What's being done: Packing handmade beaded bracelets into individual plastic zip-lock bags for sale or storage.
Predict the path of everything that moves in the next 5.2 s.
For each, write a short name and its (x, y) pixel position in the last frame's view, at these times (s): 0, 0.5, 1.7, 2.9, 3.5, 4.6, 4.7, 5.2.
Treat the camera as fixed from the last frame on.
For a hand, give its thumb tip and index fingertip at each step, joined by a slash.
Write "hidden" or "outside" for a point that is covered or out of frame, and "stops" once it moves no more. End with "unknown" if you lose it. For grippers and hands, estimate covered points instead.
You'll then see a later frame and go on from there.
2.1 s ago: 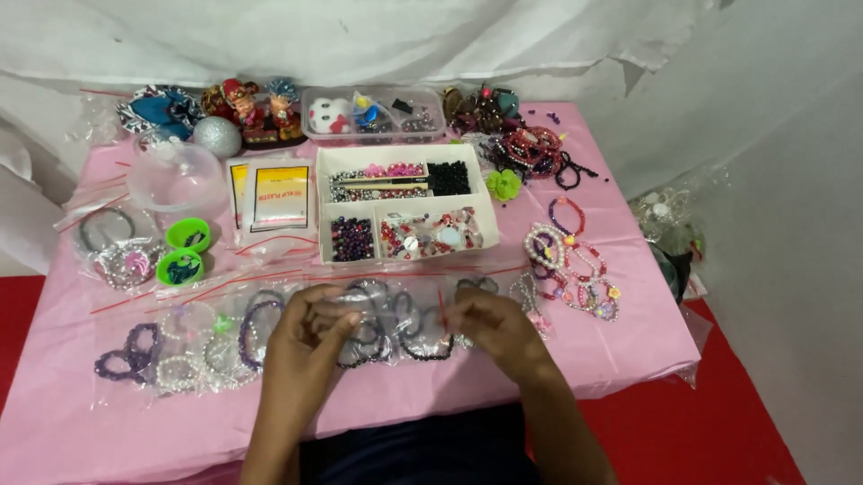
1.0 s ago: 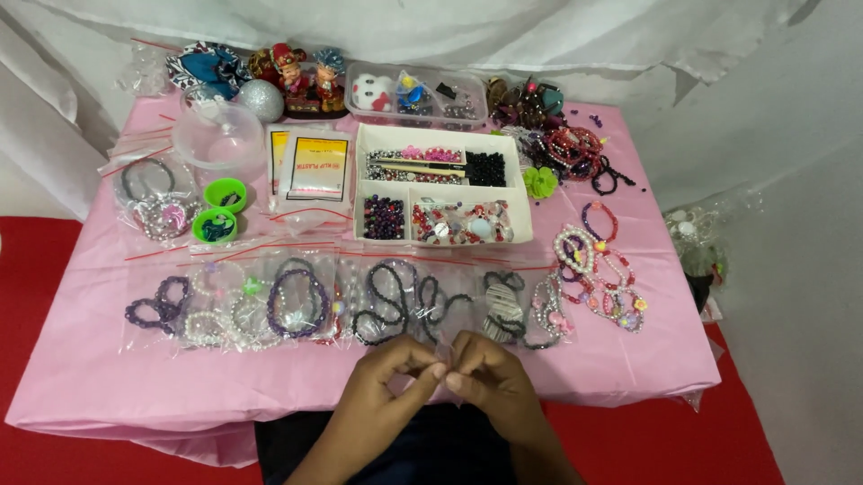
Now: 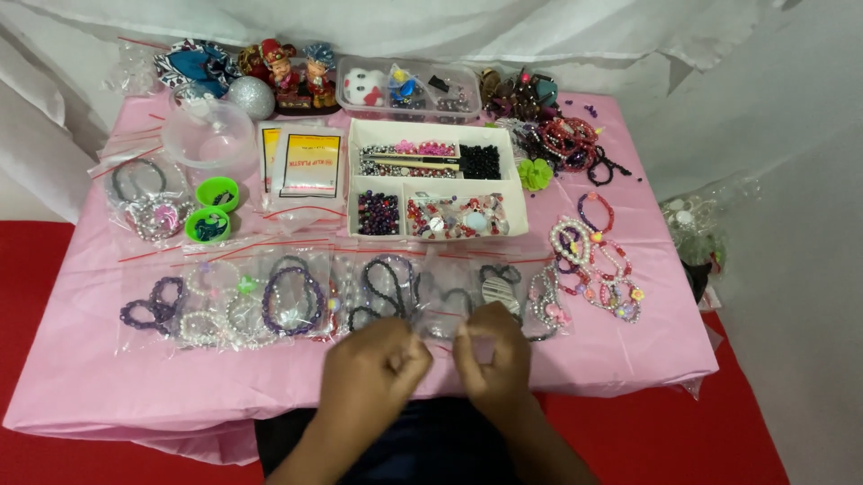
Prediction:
clear zip-lock bag with red seal: (442, 296) (431, 309) (456, 323) (457, 334) (452, 346) (412, 304) (420, 301) (441, 335)
left hand: (413, 343)/(397, 369) (467, 366)/(453, 388) (405, 323)/(414, 285) (408, 321)/(415, 327) (427, 337)/(411, 348) (374, 284)/(344, 267) (387, 292)/(346, 256) (458, 369)/(456, 307)
right hand: (460, 328)/(463, 331) (440, 323)/(435, 302) (474, 363)/(465, 297) (472, 372)/(464, 305) (459, 386)/(451, 314) (472, 315)/(468, 281) (483, 306)/(488, 294) (465, 331)/(473, 321)

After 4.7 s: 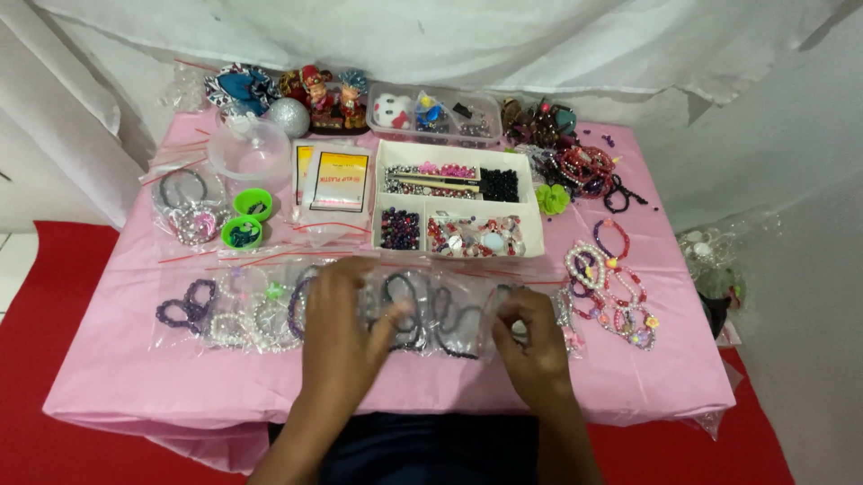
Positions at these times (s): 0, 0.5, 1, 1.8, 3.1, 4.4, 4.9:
clear zip-lock bag with red seal: (438, 315) (458, 349) (449, 355) (521, 362) (480, 275) (477, 285) (483, 272)
white pearl bracelet: (585, 265) (585, 265) (588, 259) (644, 263) (492, 269) (480, 306) (480, 289)
left hand: (409, 304)/(372, 269) (473, 383)/(474, 322) (474, 399)/(453, 303) (535, 400)/(520, 318) (518, 290)/(477, 222) (475, 295)/(481, 260) (489, 308)/(483, 303)
right hand: (498, 324)/(504, 313) (481, 347)/(489, 338) (584, 284)/(591, 262) (658, 255)/(650, 254) (502, 266)/(493, 261) (514, 258)/(497, 271) (523, 241)/(510, 256)

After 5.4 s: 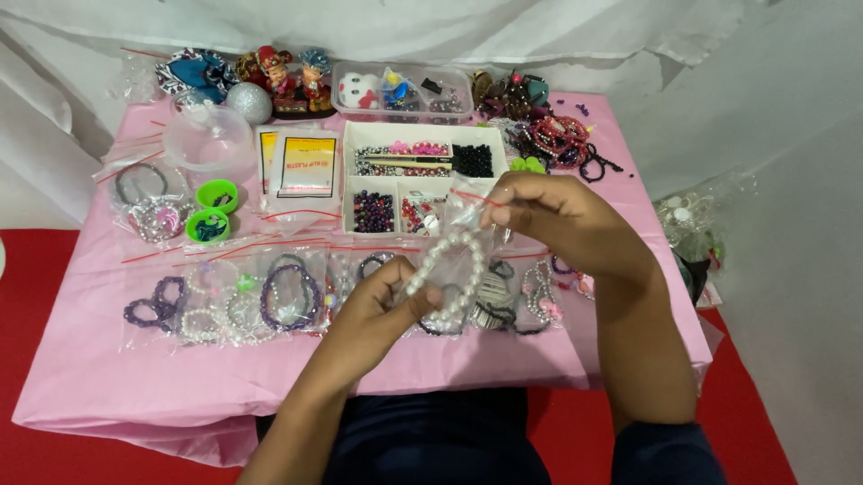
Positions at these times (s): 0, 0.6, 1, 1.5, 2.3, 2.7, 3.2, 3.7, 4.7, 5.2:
clear zip-lock bag with red seal: (452, 259) (440, 274) (435, 264) (433, 258) (429, 295) (427, 301) (431, 340) (381, 317) (314, 290) (321, 287)
white pearl bracelet: (448, 276) (438, 310) (430, 282) (428, 291) (426, 304) (419, 309) (408, 348) (373, 341) (309, 305) (312, 309)
bagged dark purple bracelet: (290, 296) (290, 296) (290, 296) (290, 296) (290, 296) (290, 296) (290, 296) (290, 296) (275, 290) (272, 288)
left hand: (442, 289)/(427, 299) (417, 261)/(422, 263) (404, 243)/(402, 238) (434, 263)/(430, 258) (411, 289)/(403, 301) (405, 293)/(397, 305) (404, 333)/(406, 331) (375, 351)/(361, 302) (286, 306)/(283, 290) (326, 312)/(322, 287)
right hand: (492, 211)/(477, 226) (488, 237)/(475, 205) (483, 247)/(472, 221) (446, 263)/(433, 252) (449, 294)/(469, 309) (457, 306)/(493, 314) (481, 348)/(483, 327) (415, 328)/(402, 318) (350, 283)/(362, 258) (347, 290)/(358, 273)

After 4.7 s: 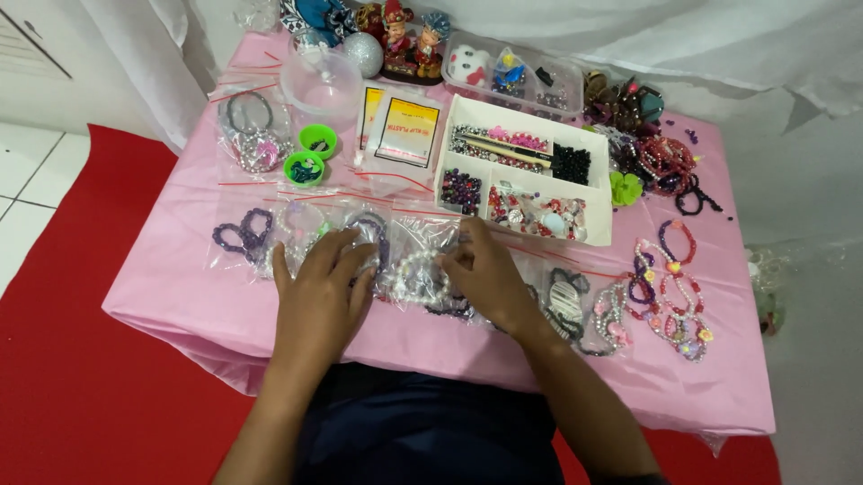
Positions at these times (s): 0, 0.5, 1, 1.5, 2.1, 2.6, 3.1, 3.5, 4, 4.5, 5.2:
stack of empty zip-lock bags: hidden hidden (381, 185) (369, 168) (373, 164) (386, 170) (410, 154) (437, 168) (500, 177) (452, 238) (455, 236)
bagged dark purple bracelet: (360, 249) (359, 247) (357, 246) (356, 246) (353, 243) (351, 242) (351, 241) (348, 241) (337, 235) stops
left hand: (374, 269)/(372, 252) (411, 285)/(410, 258) (411, 284)/(405, 256) (400, 278)/(397, 254) (415, 280)/(409, 252) (412, 270)/(406, 244) (412, 268)/(406, 240) (415, 267)/(407, 244) (396, 255)/(388, 227) (403, 256)/(397, 210) (456, 266)/(454, 254)
right hand: (436, 261)/(450, 239) (430, 267)/(442, 253) (407, 190)/(403, 190) (389, 179)/(389, 180) (393, 164)/(393, 166) (403, 162)/(398, 151) (452, 121)/(453, 116) (496, 134)/(497, 130) (560, 154)/(561, 148) (517, 197)/(512, 191) (454, 281)/(470, 257)

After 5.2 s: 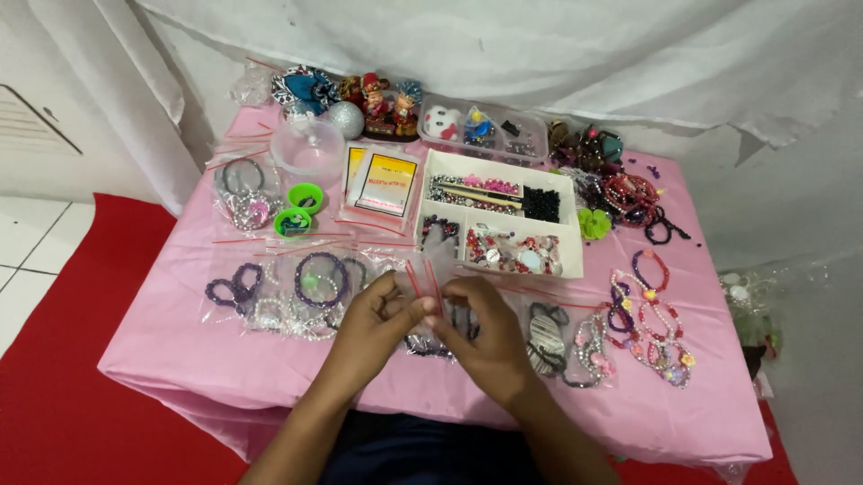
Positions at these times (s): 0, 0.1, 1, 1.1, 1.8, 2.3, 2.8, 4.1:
stack of empty zip-lock bags: (426, 276) (424, 279) (441, 294) (431, 293) (392, 162) (396, 173) (395, 183) (395, 183)
clear zip-lock bag with red seal: hidden hidden (465, 295) (458, 302) (533, 304) (544, 298) (528, 317) (513, 342)
left hand: (432, 304)/(430, 293) (433, 305)/(436, 292) (433, 306)/(420, 322) (419, 292)/(428, 296) (374, 125)/(394, 132) (409, 162)/(411, 137) (511, 327)/(520, 303) (493, 374)/(476, 385)
right hand: (430, 318)/(443, 295) (427, 326)/(440, 294) (456, 324)/(452, 321) (476, 313)/(468, 313) (551, 318)/(542, 317) (568, 307)/(558, 311) (557, 321)/(550, 315) (530, 364)/(528, 368)

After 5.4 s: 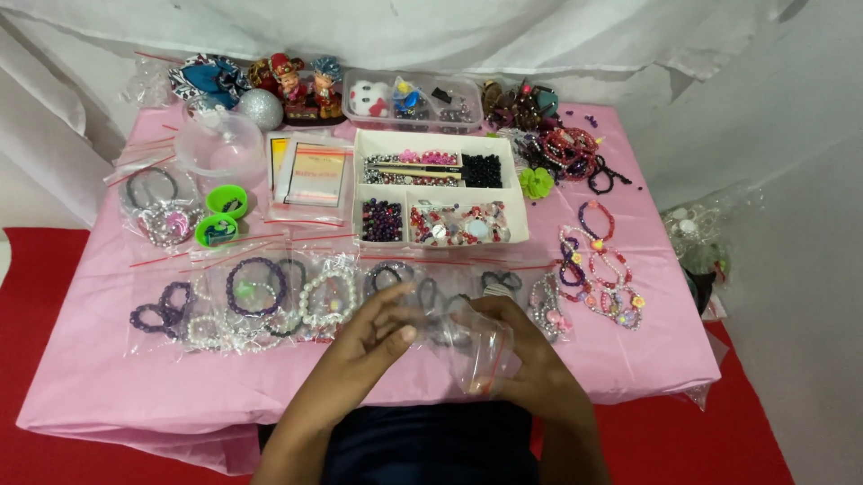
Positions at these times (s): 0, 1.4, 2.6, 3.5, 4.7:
clear zip-lock bag with red seal: (465, 344) (453, 330) (461, 332) (471, 352) (485, 287)
left hand: (412, 334)/(414, 282) (423, 308)/(430, 314) (471, 365)/(478, 290) (493, 401)/(479, 313) (513, 316)/(475, 240)
right hand: (469, 382)/(461, 311) (467, 373)/(465, 313) (453, 345)/(463, 345) (651, 229)/(640, 221) (629, 199)/(621, 194)

